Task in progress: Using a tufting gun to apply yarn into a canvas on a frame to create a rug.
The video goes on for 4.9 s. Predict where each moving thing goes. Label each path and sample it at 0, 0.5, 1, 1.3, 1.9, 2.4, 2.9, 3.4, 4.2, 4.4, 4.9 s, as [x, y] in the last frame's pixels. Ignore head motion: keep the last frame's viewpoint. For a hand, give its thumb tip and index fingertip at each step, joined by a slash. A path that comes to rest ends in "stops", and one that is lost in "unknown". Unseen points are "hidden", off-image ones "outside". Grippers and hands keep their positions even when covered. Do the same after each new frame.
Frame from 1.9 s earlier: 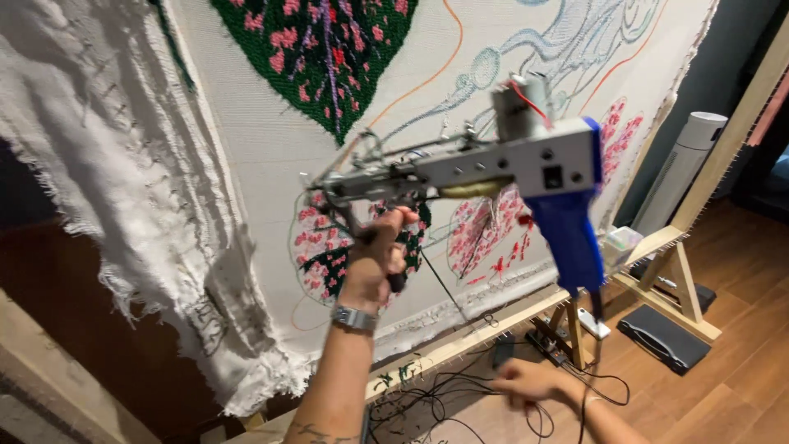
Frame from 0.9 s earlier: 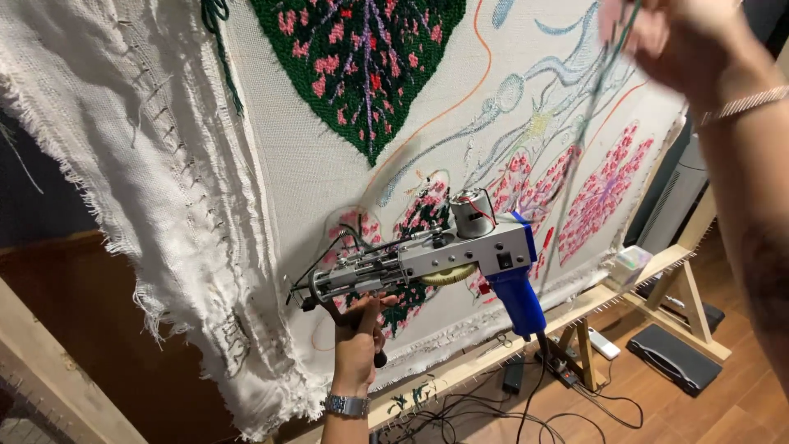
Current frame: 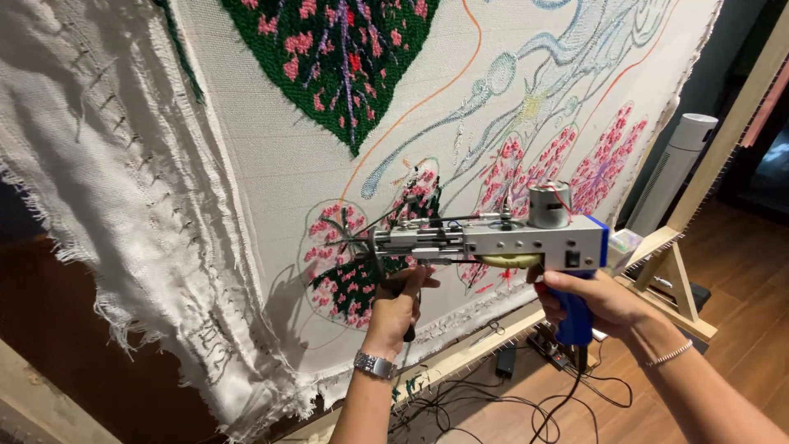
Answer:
silver and blue tufting gun: [508, 242] [559, 249] [551, 241] [537, 231] [484, 223] [490, 219] [541, 234] [558, 238] [530, 230] [516, 221] [488, 218]
dark green yarn strand: [492, 269] [458, 329] [465, 311] [454, 305] [432, 298] [433, 291] [465, 306] [478, 311] [459, 308] [458, 302] [446, 295]
left hand: [420, 269]/[434, 273] [468, 262]/[471, 262] [465, 235]/[466, 248] [455, 229]/[453, 241] [428, 223]/[426, 222] [424, 216]/[432, 213] [466, 237]/[469, 234] [468, 251]/[479, 240] [469, 258]/[463, 257] [462, 249]/[456, 250] [444, 227]/[446, 229]
right hand: [550, 277]/[541, 284] [593, 293]/[586, 301] [574, 289]/[573, 293] [558, 277]/[560, 282] [497, 273]/[500, 278] [504, 271]/[505, 275] [559, 291]/[548, 280] [582, 290]/[567, 283] [555, 281]/[545, 276] [542, 272]/[541, 274] [503, 267]/[509, 272]

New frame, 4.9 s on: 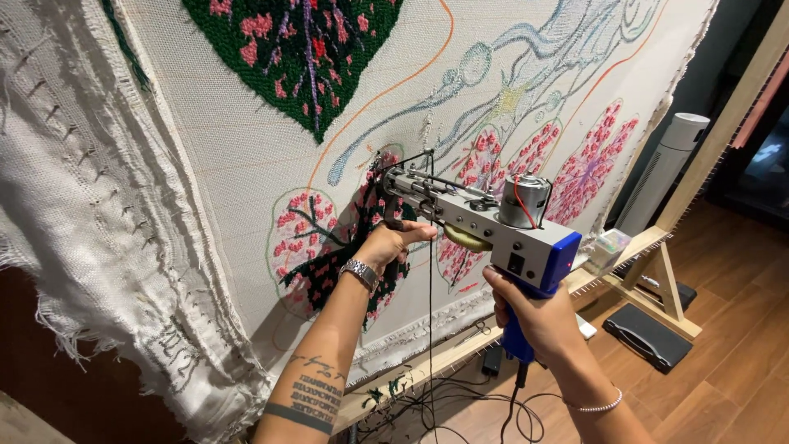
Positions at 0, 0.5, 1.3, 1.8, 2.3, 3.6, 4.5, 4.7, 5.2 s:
silver and blue tufting gun: [475, 222] [489, 225] [561, 249] [536, 242] [495, 224] [496, 220] [546, 243] [562, 247] [542, 246]
dark green yarn strand: [432, 300] [446, 300] [462, 321] [450, 318] [439, 302] [429, 294] [466, 314] [467, 317] [459, 320]
left hand: [430, 230]/[432, 231] [437, 231]/[436, 231] [476, 260]/[479, 259] [465, 261]/[463, 264] [445, 233]/[445, 234] [443, 223]/[444, 221] [469, 249]/[476, 244] [478, 253]/[485, 249] [467, 263]/[471, 262]
right hand: [489, 276]/[495, 281] [504, 278]/[510, 287] [592, 308]/[577, 301] [563, 296]/[549, 293] [514, 278]/[517, 280] [514, 275]/[518, 284] [572, 302]/[558, 285] [590, 308]/[574, 294] [569, 302]/[553, 294]

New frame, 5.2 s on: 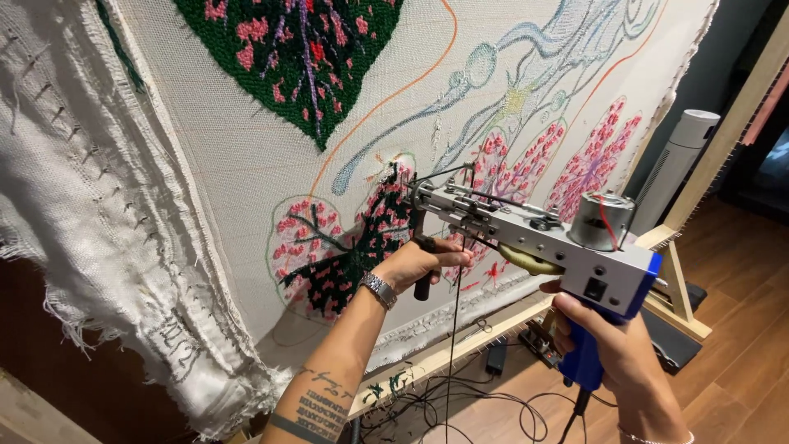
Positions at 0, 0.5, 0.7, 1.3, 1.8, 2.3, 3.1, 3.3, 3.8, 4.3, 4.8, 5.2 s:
silver and blue tufting gun: [538, 243] [513, 233] [496, 226] [489, 220] [492, 221] [492, 219] [514, 215] [539, 229] [574, 251] [572, 261] [551, 268] [531, 259]
dark green yarn strand: [455, 316] [442, 310] [438, 305] [440, 296] [440, 294] [436, 293] [455, 290] [461, 302] [484, 313] [498, 319] [485, 323] [461, 324]
left hand: [464, 260]/[467, 258] [448, 251]/[453, 250] [441, 237]/[447, 238] [436, 224]/[439, 225] [439, 221]/[441, 223] [441, 220]/[443, 219] [452, 217]/[456, 217] [468, 230]/[472, 229] [475, 246]/[469, 249] [400, 188]/[388, 181] [392, 205]/[386, 207] [455, 253]/[456, 251]
right hand: [563, 298]/[548, 290] [537, 286]/[529, 287] [516, 276]/[520, 281] [503, 270]/[509, 281] [507, 272]/[507, 277] [509, 271]/[513, 280] [536, 269]/[532, 267] [561, 285]/[547, 271] [603, 316]/[577, 298] [601, 334]/[587, 325] [576, 333]/[564, 318] [561, 318]/[557, 312]

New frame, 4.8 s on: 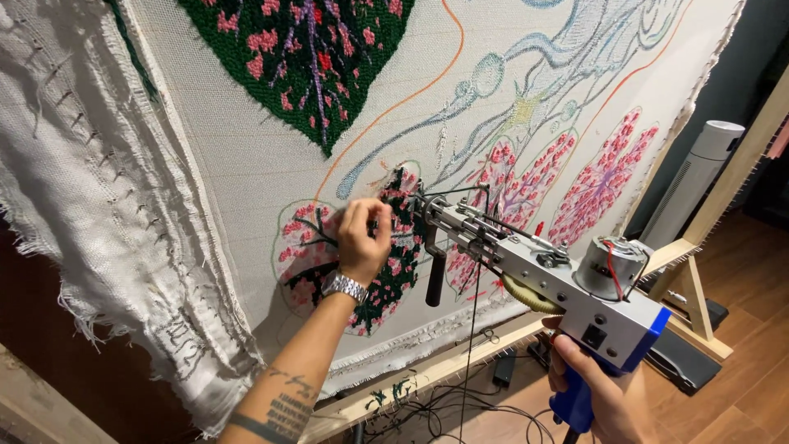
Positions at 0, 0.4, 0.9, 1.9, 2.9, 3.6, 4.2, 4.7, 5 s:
silver and blue tufting gun: [540, 275] [523, 266] [515, 257] [472, 235] [482, 233] [520, 249] [560, 267] [536, 271] [530, 262]
dark green yarn strand: [473, 327] [454, 328] [452, 322] [438, 308] [454, 296] [468, 309] [473, 324] [462, 334] [464, 328]
left hand: [388, 209]/[384, 210] [449, 257]/[452, 256] [457, 262]/[459, 263] [435, 236]/[437, 236] [438, 227]/[441, 227] [458, 240]/[467, 239] [478, 268]/[483, 269] [471, 278]/[477, 276] [468, 271]/[475, 270]
right hand: [561, 340]/[552, 326] [547, 325]/[545, 319] [533, 313]/[528, 300] [481, 288]/[488, 296] [491, 285]/[494, 285] [536, 308]/[531, 300] [584, 333]/[564, 319] [560, 333]/[547, 324] [553, 323]/[540, 314]

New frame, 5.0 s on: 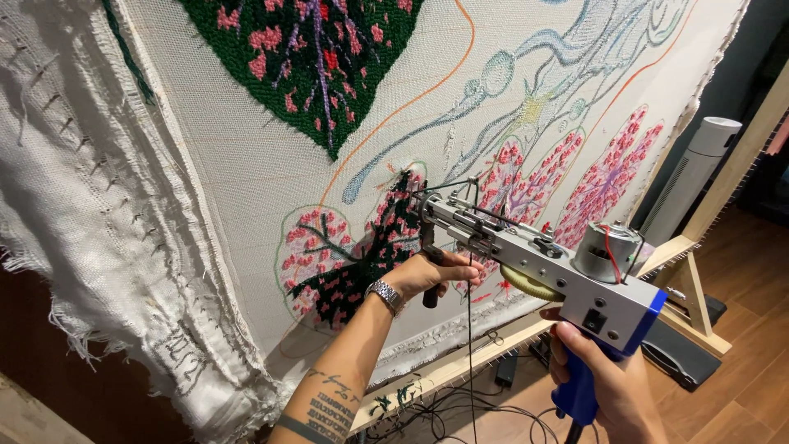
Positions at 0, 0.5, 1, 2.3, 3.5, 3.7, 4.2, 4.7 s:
silver and blue tufting gun: [538, 264] [496, 240] [494, 237] [536, 258] [543, 260] [530, 253] [499, 237] [507, 236]
dark green yarn strand: [470, 331] [449, 311] [462, 308] [493, 316] [480, 331] [478, 321] [463, 308] [479, 302]
left hand: [474, 273]/[480, 271] [450, 239]/[457, 243] [441, 231]/[446, 239] [472, 250]/[479, 247] [478, 273]/[481, 270] [472, 264]/[475, 260] [460, 238]/[461, 239] [460, 234]/[462, 234]
right hand: [565, 327]/[549, 317] [513, 297]/[513, 297] [508, 291]/[508, 291] [559, 319]/[551, 307] [569, 322]/[558, 314] [553, 312]/[544, 306] [517, 291]/[516, 291] [525, 289]/[523, 294]

